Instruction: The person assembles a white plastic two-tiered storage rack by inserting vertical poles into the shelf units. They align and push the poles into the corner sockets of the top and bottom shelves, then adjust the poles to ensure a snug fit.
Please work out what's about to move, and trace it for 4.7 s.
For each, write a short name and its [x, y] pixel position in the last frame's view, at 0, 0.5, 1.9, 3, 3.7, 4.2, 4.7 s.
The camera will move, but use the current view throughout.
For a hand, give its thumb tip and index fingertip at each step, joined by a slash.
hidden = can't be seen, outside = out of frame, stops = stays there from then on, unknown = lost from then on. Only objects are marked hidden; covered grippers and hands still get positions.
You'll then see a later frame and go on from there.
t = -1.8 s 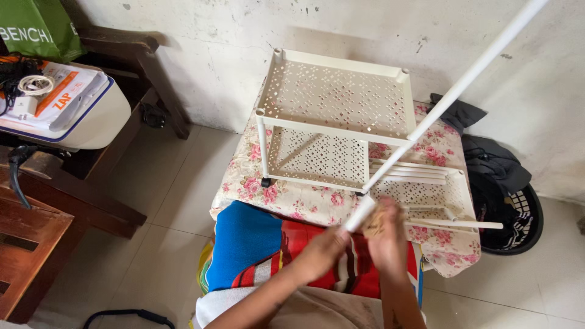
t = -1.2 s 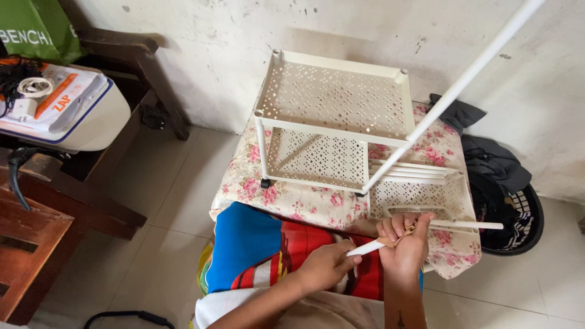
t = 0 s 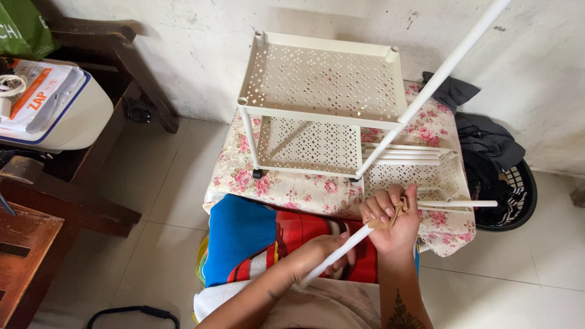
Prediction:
white plastic pole: [348, 246] [348, 245] [174, 48] [232, 31] [235, 28] [235, 30] [231, 26]
crumpled brown cloth: [390, 214] [409, 204] [394, 175] [397, 184] stops
left hand: [345, 236]/[346, 261] [344, 234]/[344, 268] [202, 61]/[205, 44] [240, 55]/[250, 61] [248, 49]/[251, 71] [251, 35]/[254, 58] [252, 34]/[254, 57]
right hand: [415, 183]/[398, 205] [436, 177]/[417, 195] [398, 169]/[411, 159] [317, 127]/[328, 121] [321, 124]/[331, 117] [322, 127]/[333, 118] [325, 126]/[336, 117]

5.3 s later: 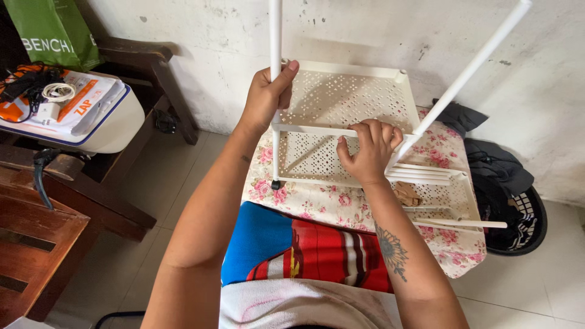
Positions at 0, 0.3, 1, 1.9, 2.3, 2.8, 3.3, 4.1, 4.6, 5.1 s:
left hand: [293, 62]/[280, 89] [292, 63]/[294, 81] [288, 75]/[294, 87] [287, 69]/[289, 77] [295, 62]/[291, 85] [289, 63]/[288, 76] [285, 70]/[292, 80] [283, 74]/[291, 79] [280, 67]/[288, 84] [281, 122]/[260, 93]
right hand: [343, 137]/[352, 130] [343, 136]/[353, 128] [343, 137]/[353, 129] [342, 138]/[353, 129] [342, 139]/[352, 130] [341, 138]/[353, 129] [342, 140]/[353, 130] [342, 138]/[353, 129] [341, 139]/[352, 130] [270, 73]/[269, 67]

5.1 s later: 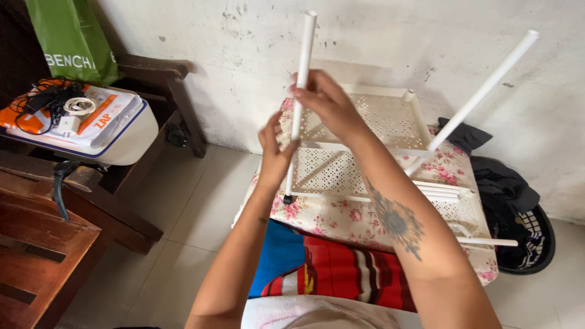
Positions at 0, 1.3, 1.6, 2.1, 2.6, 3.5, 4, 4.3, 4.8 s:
left hand: [298, 139]/[279, 111] [303, 145]/[295, 126] [300, 147]/[296, 129] [301, 150]/[300, 138] [305, 147]/[295, 128] [304, 148]/[294, 129] stops
right hand: [294, 94]/[292, 87] [289, 80]/[293, 110] [287, 82]/[290, 114] [288, 85]/[287, 115] [286, 83]/[296, 108] [279, 81]/[296, 106] [286, 76]/[287, 108] [272, 91]/[288, 112] [288, 82]/[286, 114]

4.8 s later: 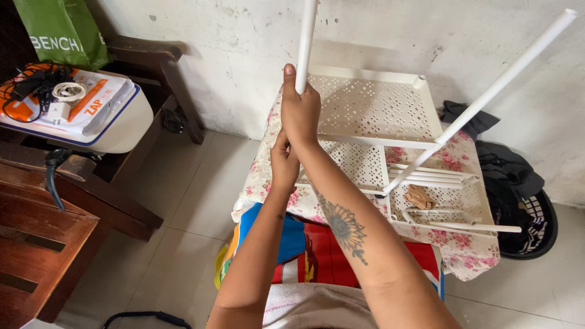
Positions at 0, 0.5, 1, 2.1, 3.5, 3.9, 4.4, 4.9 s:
white plastic pole: [304, 62] [302, 60] [304, 61] [300, 68] [306, 64] [303, 66] [309, 69] [337, 27]
right hand: [286, 66]/[285, 102] [278, 67]/[296, 95] [287, 59]/[287, 95] [276, 64]/[282, 82] [286, 43]/[296, 79] [282, 46]/[291, 80] [290, 51]/[291, 91] [422, 59]/[424, 51]

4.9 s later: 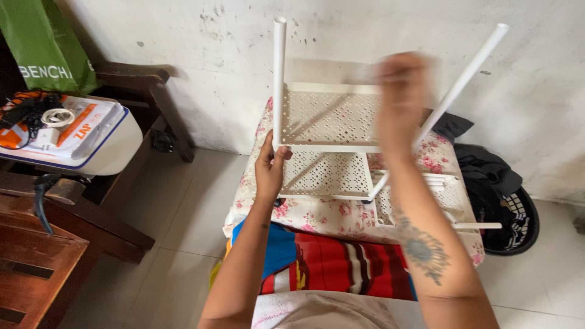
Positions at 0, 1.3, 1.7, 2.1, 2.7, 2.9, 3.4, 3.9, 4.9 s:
white perforated two-tier rack: [336, 133] [334, 136] [335, 135] [346, 137] [349, 133] [349, 135] [349, 138] [354, 138] [358, 143]
white plastic pole: [459, 88] [433, 104] [415, 116] [374, 118] [371, 112] [359, 113] [359, 111] [354, 117] [353, 122]
left hand: [285, 148]/[274, 131] [353, 162]/[348, 161] [348, 151]/[360, 154] [323, 146]/[344, 158] [321, 146]/[331, 149] [320, 147]/[340, 151] [319, 146]/[342, 158] [319, 144]/[339, 151] [319, 146]/[340, 156]
right hand: [383, 70]/[384, 62] [413, 112]/[409, 117] [393, 123]/[389, 131] [349, 125]/[356, 148] [347, 112]/[342, 141] [336, 119]/[338, 144] [341, 121]/[346, 144] [334, 125]/[329, 148] [333, 119]/[330, 147]

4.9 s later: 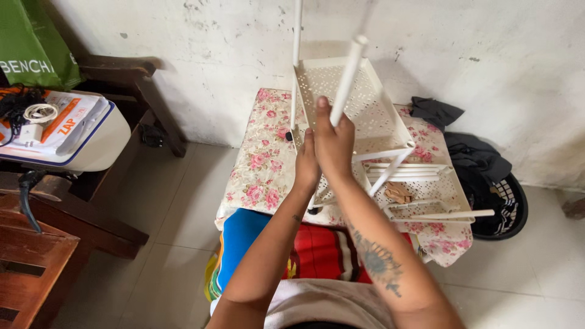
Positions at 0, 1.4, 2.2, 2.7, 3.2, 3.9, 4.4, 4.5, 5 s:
white perforated two-tier rack: [346, 125] [351, 124] [354, 123] [356, 123] [358, 130] [331, 120] [327, 114] stops
white plastic pole: [340, 104] [352, 99] [346, 96] [350, 98] [343, 101] [303, 64] stops
left hand: [306, 130]/[328, 140] [312, 136]/[323, 135] [307, 127]/[324, 134] [314, 131]/[328, 133] [306, 136]/[321, 141] [271, 119]/[290, 130] [270, 129]/[261, 121] [289, 141]/[268, 132] [319, 156]/[314, 145]
right hand: [318, 100]/[316, 129] [310, 119]/[322, 131] [318, 97]/[315, 125] [322, 100]/[322, 130] [311, 108]/[310, 122] [359, 168]/[360, 161] [348, 165]/[349, 157] [340, 165]/[341, 155] [325, 191]/[322, 173]

